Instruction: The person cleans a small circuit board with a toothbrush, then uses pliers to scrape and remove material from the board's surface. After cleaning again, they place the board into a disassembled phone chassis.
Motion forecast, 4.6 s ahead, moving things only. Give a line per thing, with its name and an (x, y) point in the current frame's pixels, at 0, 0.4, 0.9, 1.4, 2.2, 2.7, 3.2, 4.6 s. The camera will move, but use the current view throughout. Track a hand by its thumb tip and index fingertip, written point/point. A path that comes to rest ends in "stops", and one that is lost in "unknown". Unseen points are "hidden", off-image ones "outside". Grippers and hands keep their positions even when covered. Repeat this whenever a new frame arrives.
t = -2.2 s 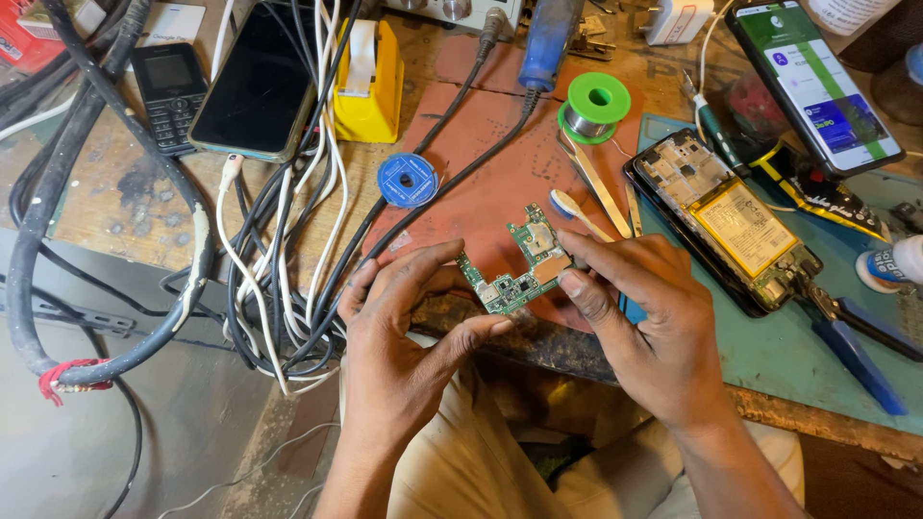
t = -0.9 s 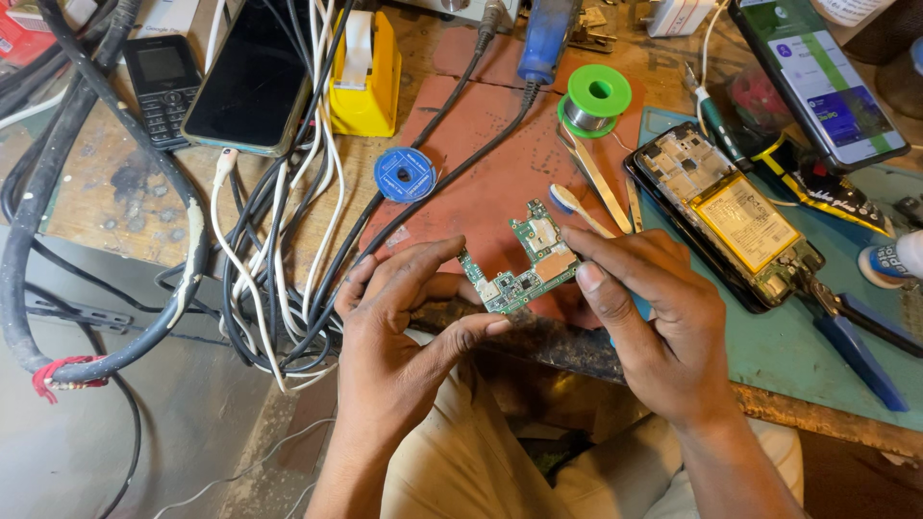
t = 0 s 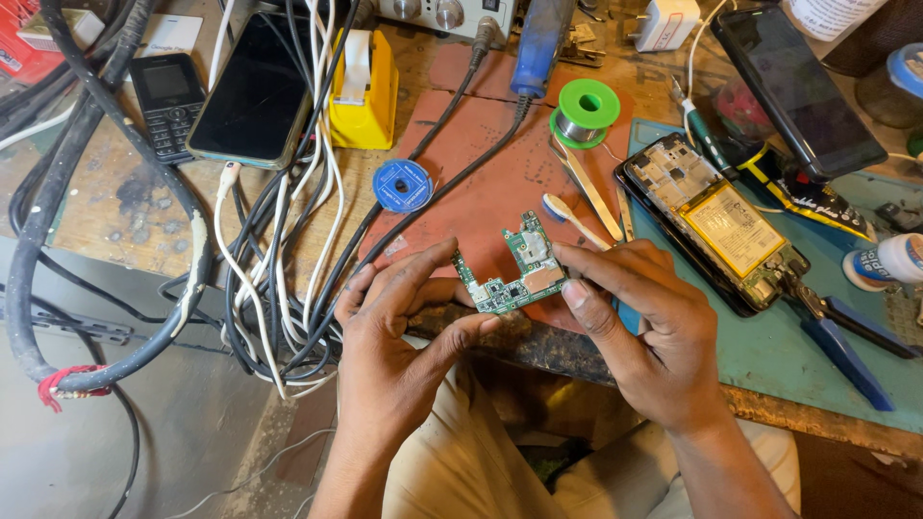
small green circuit board: (516, 280) (508, 285) (504, 296) (498, 295) (504, 311) (503, 308) (505, 305) (496, 301)
left hand: (487, 327)/(444, 251) (484, 325)/(448, 259) (483, 327)/(452, 251) (479, 332)/(441, 256) (491, 338)/(464, 287) stops
right hand: (569, 288)/(564, 247) (555, 295)/(551, 258) (542, 320)/(549, 272) (538, 313)/(544, 275) (532, 317)/(533, 295) (534, 318)/(534, 295) (535, 316)/(537, 281) (584, 451)/(573, 431)

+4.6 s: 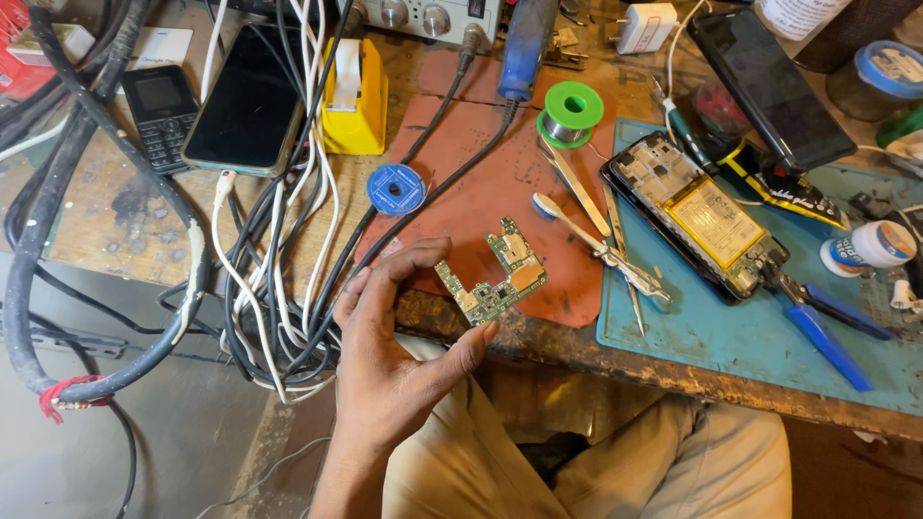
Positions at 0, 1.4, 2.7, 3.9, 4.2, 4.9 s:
small green circuit board: (498, 287) (493, 298) (456, 267) stops
blue-handled cutting pliers: (808, 308) (692, 308) (559, 252) (516, 254) (502, 254) (511, 253)
left hand: (488, 340)/(438, 264) (483, 348)/(448, 265) (459, 284)/(445, 293) (464, 287)/(455, 289) stops
right hand: outside (722, 341)/(708, 316) (545, 269)/(548, 219) (524, 278)/(520, 236) (523, 268)/(523, 234) (530, 267)/(524, 229)

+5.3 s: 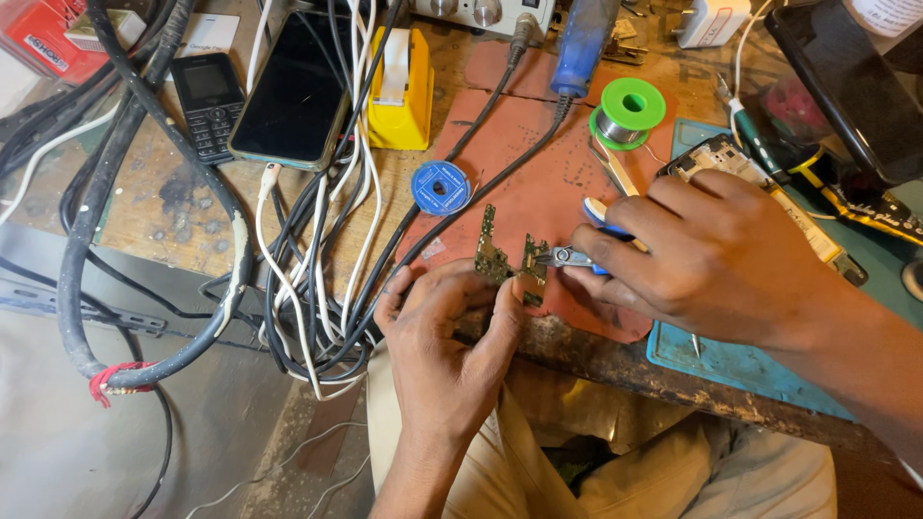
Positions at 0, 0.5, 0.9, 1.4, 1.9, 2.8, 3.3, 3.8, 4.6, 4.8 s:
small green circuit board: (505, 268) (483, 270) (493, 303) (490, 319) (500, 328) (473, 299) (480, 301) (485, 302) (507, 321) (491, 309)
blue-handled cutting pliers: (580, 258) (563, 274) (573, 298) (573, 316) (571, 323) (649, 274) (627, 298) (607, 300) (629, 331) (616, 315)
left hand: (526, 297)/(493, 285) (529, 324)/(443, 224) (522, 344)/(471, 240) (520, 365)/(472, 255) (518, 369)/(482, 265) (539, 363)/(437, 206) (544, 365)/(449, 217) (550, 365)/(454, 215) (549, 402)/(490, 233) (545, 385)/(472, 223)
right hand: (587, 278)/(590, 233) (559, 299)/(560, 257) (568, 323)/(569, 281) (577, 343)/(577, 293) (594, 361)/(588, 302) (619, 305)/(620, 233) (603, 324)/(601, 261) (596, 322)/(593, 261) (616, 362)/(596, 326) (608, 343)/(591, 291)

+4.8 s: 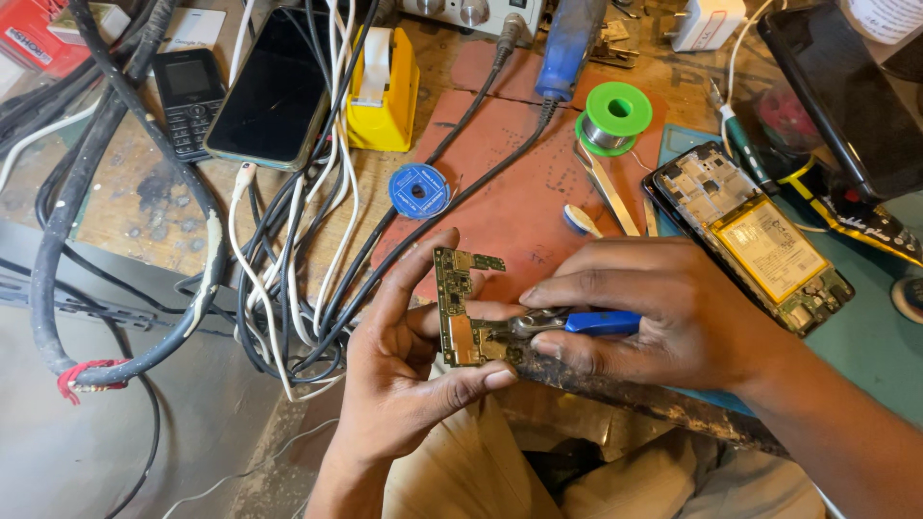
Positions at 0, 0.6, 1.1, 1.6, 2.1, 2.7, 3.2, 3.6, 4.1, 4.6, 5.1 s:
small green circuit board: (460, 313) (461, 304) (477, 320) (447, 304) (448, 306) (455, 309) (437, 336) (421, 296) (446, 267) (451, 269) (459, 278)
blue-handled cutting pliers: (562, 321) (551, 316) (565, 336) (564, 301) (555, 306) (551, 309) (596, 271) (551, 300) (564, 270) (548, 288) (538, 293)
left hand: (502, 378)/(447, 238) (502, 365)/(445, 234) (498, 393)/(471, 249) (502, 354)/(423, 244) (503, 348)/(413, 256) (501, 340)/(416, 267) (487, 335)/(427, 242) (375, 254)/(418, 210) (391, 202)/(479, 176) (405, 214)/(488, 183) (420, 217)/(501, 213)
right hand: (555, 344)/(543, 300) (542, 326)/(540, 285) (563, 363)/(551, 326) (546, 328)/(546, 278) (538, 326)/(545, 282) (538, 325)/(551, 288) (569, 281)/(579, 239) (536, 319)/(543, 272) (559, 290)/(555, 237) (544, 305)/(545, 265) (544, 312)/(539, 270)

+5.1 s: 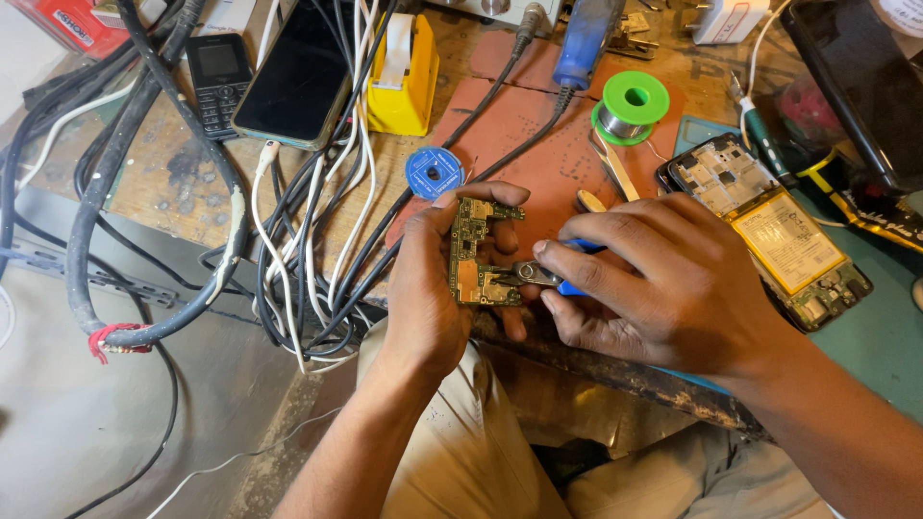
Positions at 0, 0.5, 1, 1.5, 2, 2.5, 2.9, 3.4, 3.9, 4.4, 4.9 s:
small green circuit board: (470, 259) (475, 265) (483, 265) (478, 267) (481, 278) (490, 282) (492, 283) (496, 288) (479, 266) (483, 265) (488, 269)
blue-handled cutting pliers: (548, 275) (541, 280) (541, 285) (547, 286) (556, 298) (566, 298) (575, 293) (582, 292) (568, 286) (556, 283) (563, 289)
left hand: (434, 197)/(514, 197) (443, 200)/(525, 206) (453, 205)/(528, 215) (445, 206)/(529, 219) (464, 209)/(543, 237) (476, 212)/(544, 237) (479, 213)/(542, 234) (484, 219)/(546, 239) (451, 200)/(527, 209) (448, 202)/(521, 206) (464, 203)/(528, 215)
right hand: (554, 295)/(550, 252) (549, 303)/(552, 262) (556, 306)/(566, 271) (551, 295)/(545, 258) (547, 316)/(552, 278) (559, 318)/(556, 295) (564, 316)/(557, 306) (567, 314)/(569, 307) (558, 306)/(563, 262) (556, 300)/(563, 259) (553, 309)/(562, 279)

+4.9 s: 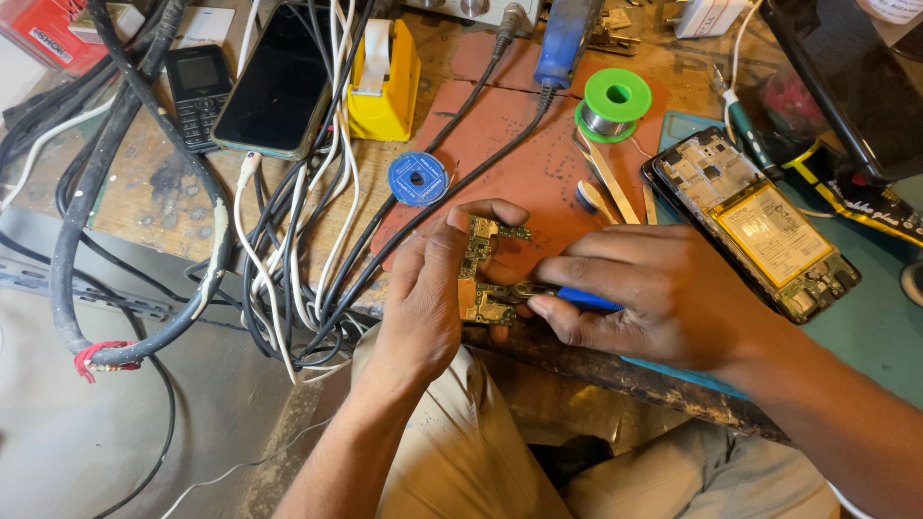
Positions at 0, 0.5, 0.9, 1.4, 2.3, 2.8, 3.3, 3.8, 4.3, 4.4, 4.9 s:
small green circuit board: (476, 274) (471, 275) (462, 260) (450, 260) (472, 252) (478, 252) (446, 247) (446, 254) (458, 259) stops
blue-handled cutting pliers: (551, 291) (555, 281) (558, 273) (551, 266) (548, 261) (549, 262) (557, 258) (549, 269) (541, 274) (541, 276) (527, 278)
left hand: (449, 210)/(514, 219) (436, 211)/(510, 215) (400, 219)/(466, 188) (416, 266)/(448, 172) (470, 280)/(469, 193) (479, 280)/(470, 191) (399, 244)/(433, 158) (386, 204)/(452, 164) (411, 208)/(474, 171) (415, 207)/(478, 172) (425, 210)/(488, 190)
right hand: (542, 311)/(549, 281) (550, 301)/(546, 274) (539, 296)/(546, 249) (539, 283)/(550, 232) (541, 295)/(557, 242) (543, 295)/(559, 240) (543, 274)/(558, 233) (534, 283)/(550, 240) (530, 296)/(543, 248) (532, 300)/(542, 252) (534, 297)/(542, 258)

